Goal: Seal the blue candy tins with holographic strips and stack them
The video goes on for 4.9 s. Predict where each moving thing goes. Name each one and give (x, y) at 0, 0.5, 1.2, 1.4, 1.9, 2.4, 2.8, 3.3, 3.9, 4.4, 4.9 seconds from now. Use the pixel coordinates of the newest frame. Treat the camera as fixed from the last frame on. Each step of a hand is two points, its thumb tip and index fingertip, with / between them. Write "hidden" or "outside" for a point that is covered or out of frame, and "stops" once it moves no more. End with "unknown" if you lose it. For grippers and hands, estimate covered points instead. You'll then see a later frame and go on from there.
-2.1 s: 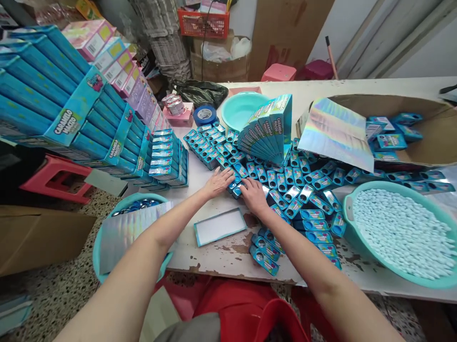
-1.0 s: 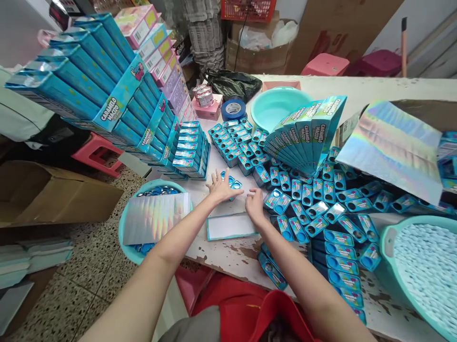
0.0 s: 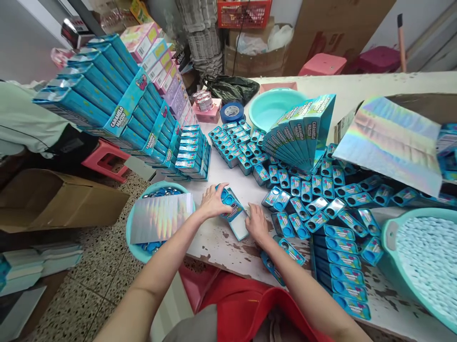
shallow blue-edged cardboard tray: (236, 218) (240, 228) (239, 227) (238, 224) (238, 220) (238, 220) (238, 220) (238, 220) (238, 220) (238, 220) (245, 231)
bunch of blue candy tins: hidden hidden hidden hidden (277, 197) (268, 193) (273, 197) (266, 200) (269, 201) (260, 196) (242, 226)
left hand: (229, 209)/(226, 183) (235, 211)/(223, 186) (232, 213)/(229, 187) (234, 211)/(232, 187) (255, 175)/(263, 168) (258, 184)/(263, 186) (262, 194)/(281, 194) (263, 207)/(270, 191) (274, 211)/(267, 185) (260, 209)/(258, 177) (244, 231)/(240, 200)
right hand: (248, 215)/(247, 203) (251, 197)/(237, 197) (248, 218)/(250, 214) (253, 220)/(248, 220) (262, 211)/(263, 207) (268, 200)/(269, 191) (290, 208)/(285, 205) (279, 227)/(289, 227) (259, 218)/(258, 214) (260, 229)/(257, 225) (249, 226)/(245, 220)

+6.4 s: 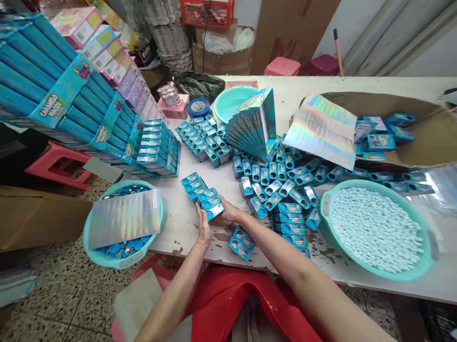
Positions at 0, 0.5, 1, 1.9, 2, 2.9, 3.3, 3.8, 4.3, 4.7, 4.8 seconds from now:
bunch of blue candy tins: (195, 187) (193, 187) (193, 184) (194, 188) (194, 188) (194, 188) (194, 188) (200, 191) (203, 196) stops
bunch of blue candy tins: (211, 204) (210, 201) (207, 207) (207, 208) (207, 208) (207, 208) (206, 209) (205, 210) (202, 224) stops
holographic sticker sheet: (125, 218) (125, 218) (125, 218) (125, 218) (125, 218) (131, 215) (182, 214) (254, 235) (275, 224) (285, 220) (280, 219)
left hand: (202, 211)/(197, 202) (218, 205)/(201, 189) (211, 195)/(198, 181) (211, 235)/(211, 224) (168, 232)/(172, 229) (113, 207)/(102, 198) (159, 185)/(152, 173) (208, 184)/(207, 175) (255, 192)/(265, 185) (281, 194)/(281, 191) (278, 193)/(278, 190)

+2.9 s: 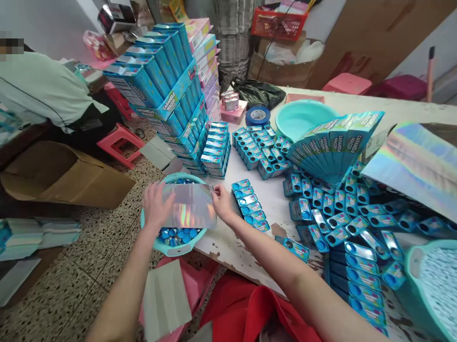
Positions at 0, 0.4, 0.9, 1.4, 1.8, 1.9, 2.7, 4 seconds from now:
bunch of blue candy tins: (245, 195) (245, 195) (248, 198) (254, 205) stops
bunch of blue candy tins: (255, 218) (255, 219) (255, 221) (253, 234) stops
holographic sticker sheet: (189, 206) (245, 221) (314, 267) (350, 264) (364, 264) (356, 260) (331, 245) (328, 239)
thin holographic strip: hidden hidden hidden hidden hidden hidden (397, 245) (244, 252)
left hand: (174, 194)/(165, 183) (227, 185)/(221, 171) (260, 194)/(259, 183) (324, 218)/(337, 213) (356, 230)/(354, 225) (352, 226)/(349, 223) (362, 225)/(351, 229) (236, 243)/(238, 245)
right hand: (211, 192)/(210, 191) (274, 206)/(277, 206) (355, 256)/(353, 253) (376, 247)/(368, 243) (396, 246)/(384, 244) (396, 245)/(384, 243) (376, 254)/(367, 246) (250, 250)/(248, 249)

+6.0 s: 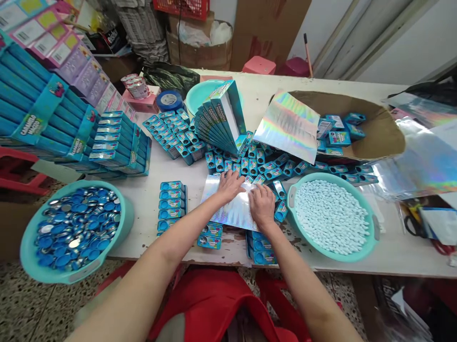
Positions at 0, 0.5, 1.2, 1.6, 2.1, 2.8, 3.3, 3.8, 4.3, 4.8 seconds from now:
thin holographic strip: hidden (250, 190) (233, 209) (178, 231) (171, 233) (177, 225) stops
left hand: (244, 190)/(243, 183) (244, 190)/(243, 183) (229, 215)/(231, 215) (166, 241)/(171, 234) (153, 240)/(156, 242) (157, 226)/(160, 222) (176, 214)/(176, 202) (243, 192)/(244, 177) unknown
right hand: (250, 193)/(251, 188) (251, 194)/(252, 193) (227, 211)/(234, 214) (166, 231)/(176, 235) (163, 229)/(170, 234) (175, 224)/(181, 221) (208, 208)/(208, 200) (245, 189)/(246, 181) (246, 191)/(245, 181) (254, 192)/(252, 193)

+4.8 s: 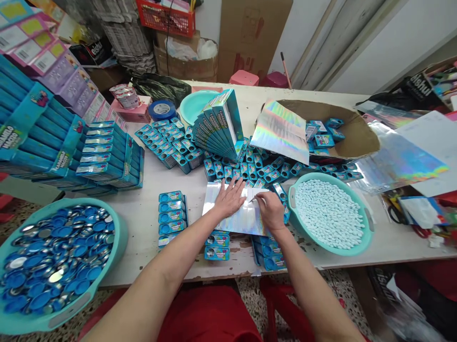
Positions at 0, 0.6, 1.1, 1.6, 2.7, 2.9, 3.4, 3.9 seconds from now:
thin holographic strip: (253, 195) (236, 223) (164, 233) (172, 230) (172, 226) hidden hidden hidden
left hand: (246, 198)/(247, 183) (230, 225)/(234, 230) (153, 232)/(159, 228) (161, 241)/(165, 230) (239, 194)/(241, 183) (237, 193)/(240, 182) unknown
right hand: (258, 196)/(256, 198) (236, 219)/(240, 220) (172, 226)/(175, 228) (175, 225)/(183, 220) (245, 191)/(244, 185) (281, 192)/(290, 181) unknown

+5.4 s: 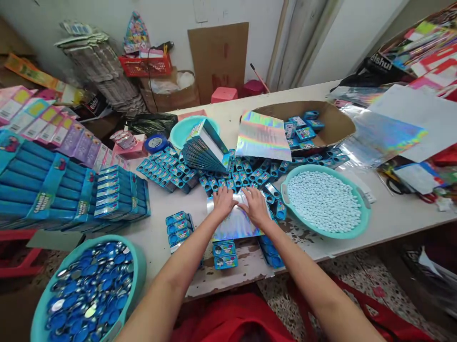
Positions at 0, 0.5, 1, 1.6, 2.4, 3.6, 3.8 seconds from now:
thin holographic strip: hidden hidden (246, 206) (195, 236) (177, 239) stops
left hand: (236, 200)/(232, 194) (237, 193)/(237, 197) (238, 193)/(238, 196) (188, 237)/(192, 234) (173, 246)/(174, 242) (235, 199)/(233, 195) (235, 199)/(233, 195)
right hand: (240, 202)/(241, 191) (238, 203)/(239, 192) (249, 201)/(250, 203) (199, 228)/(202, 230) (184, 233)/(186, 230) (235, 201)/(235, 194) (237, 201)/(237, 199)

